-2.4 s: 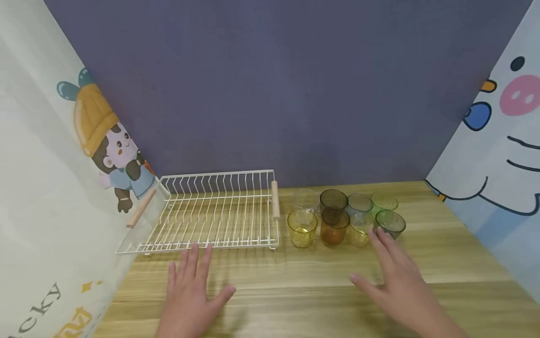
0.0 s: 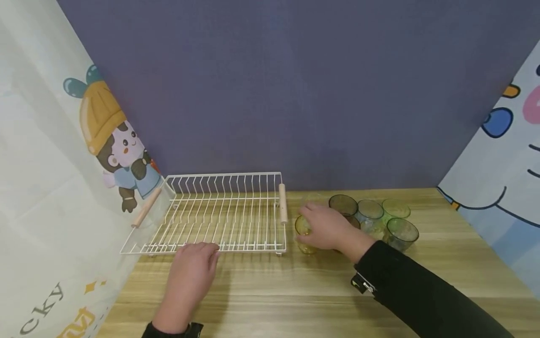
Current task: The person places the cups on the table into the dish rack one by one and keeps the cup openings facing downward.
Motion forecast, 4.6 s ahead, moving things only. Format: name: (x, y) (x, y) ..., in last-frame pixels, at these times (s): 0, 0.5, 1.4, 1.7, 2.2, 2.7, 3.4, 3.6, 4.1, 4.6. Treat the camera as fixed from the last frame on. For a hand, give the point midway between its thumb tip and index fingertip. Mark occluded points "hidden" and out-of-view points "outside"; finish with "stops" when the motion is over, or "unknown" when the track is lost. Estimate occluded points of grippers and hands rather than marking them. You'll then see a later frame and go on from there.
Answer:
yellow glass cup: (305, 234) (304, 233) (302, 234) (302, 232) (302, 223) (315, 219) (309, 223) (305, 224) (292, 230) (286, 231)
left hand: (219, 253) (219, 254) (218, 255) (218, 254) (218, 254) (219, 250) (243, 236) (253, 230) (273, 222) (281, 224)
right hand: (300, 225) (299, 228) (298, 233) (298, 231) (298, 224) (313, 209) (315, 210) (315, 211) (305, 217) (300, 219)

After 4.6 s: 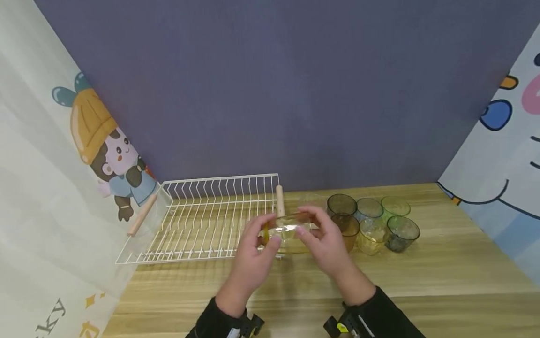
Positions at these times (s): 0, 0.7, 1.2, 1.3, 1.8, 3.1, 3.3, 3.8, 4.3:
yellow glass cup: (287, 234) (284, 235) (278, 238) (268, 237) (224, 219) (166, 232) (165, 233) (164, 236) (161, 235)
left hand: (282, 226) (282, 228) (273, 227) (266, 226) (220, 210) (166, 221) (165, 225) (165, 228) (164, 230)
right hand: (300, 221) (297, 223) (295, 228) (296, 228) (295, 235) (297, 246) (298, 248) (307, 247) (334, 222)

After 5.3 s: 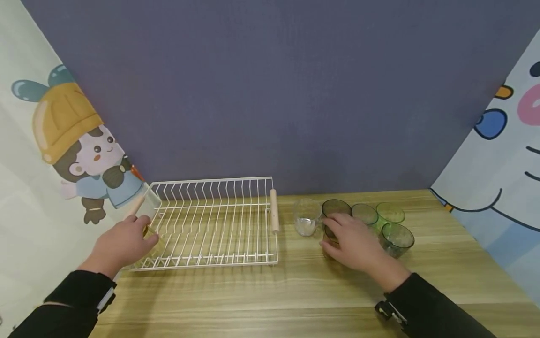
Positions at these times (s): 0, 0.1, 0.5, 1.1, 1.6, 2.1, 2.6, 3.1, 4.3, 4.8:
amber glass cup: (332, 240) (332, 240) (332, 240) (332, 240) (332, 240) (329, 241) (328, 239) (325, 237) (321, 237) (314, 241)
left hand: (151, 234) (151, 234) (147, 230) (184, 232) (191, 236) (198, 243) (223, 242) (233, 236) (259, 245) (274, 251)

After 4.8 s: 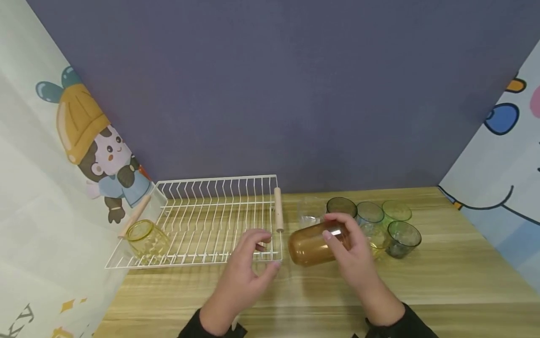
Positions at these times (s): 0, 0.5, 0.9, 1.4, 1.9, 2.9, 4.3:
amber glass cup: (317, 243) (311, 250) (299, 258) (295, 264) (291, 264) (269, 256) (188, 222)
left hand: (279, 250) (282, 252) (289, 257) (293, 262) (290, 263) (265, 254) (184, 216)
right hand: (328, 227) (322, 233) (311, 241) (308, 248) (308, 249) (306, 246) (295, 229)

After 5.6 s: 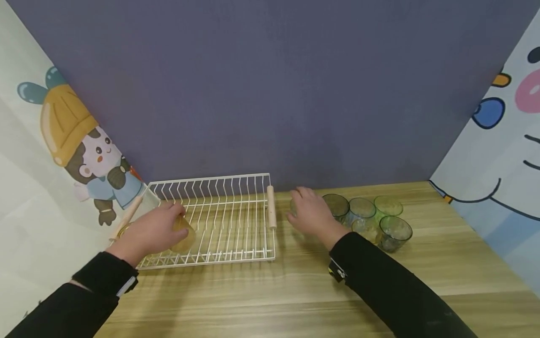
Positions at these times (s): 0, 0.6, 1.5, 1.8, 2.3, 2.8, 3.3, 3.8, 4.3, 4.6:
amber glass cup: (181, 235) (179, 238) (177, 238) (175, 237) (168, 235) stops
clear glass cup: (300, 212) (300, 212) (300, 212) (300, 212) (298, 212) (299, 213) (304, 227) (303, 225) (286, 238) (279, 242)
left hand: (186, 224) (184, 229) (188, 220) (196, 211) (240, 228) (250, 232) (246, 235) (254, 240) (257, 240) (262, 241)
right hand: (292, 204) (294, 206) (292, 205) (290, 205) (291, 205) (293, 204) (302, 209) (309, 210) (297, 221) (295, 223)

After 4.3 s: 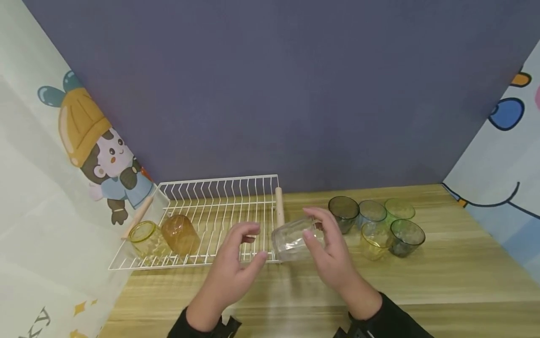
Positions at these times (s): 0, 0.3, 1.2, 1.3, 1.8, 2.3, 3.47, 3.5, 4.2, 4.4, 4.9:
clear glass cup: (296, 239) (290, 244) (284, 250) (283, 251) (283, 252) (280, 255) (240, 228) (238, 226) (229, 233) (228, 234) (222, 235)
left hand: (265, 241) (271, 242) (285, 249) (285, 250) (285, 252) (285, 254) (238, 223) (237, 222) (230, 224) (229, 225) (224, 227)
right hand: (306, 223) (304, 225) (300, 232) (300, 233) (300, 234) (299, 235) (300, 243) (301, 243) (310, 235) (309, 237) (307, 239)

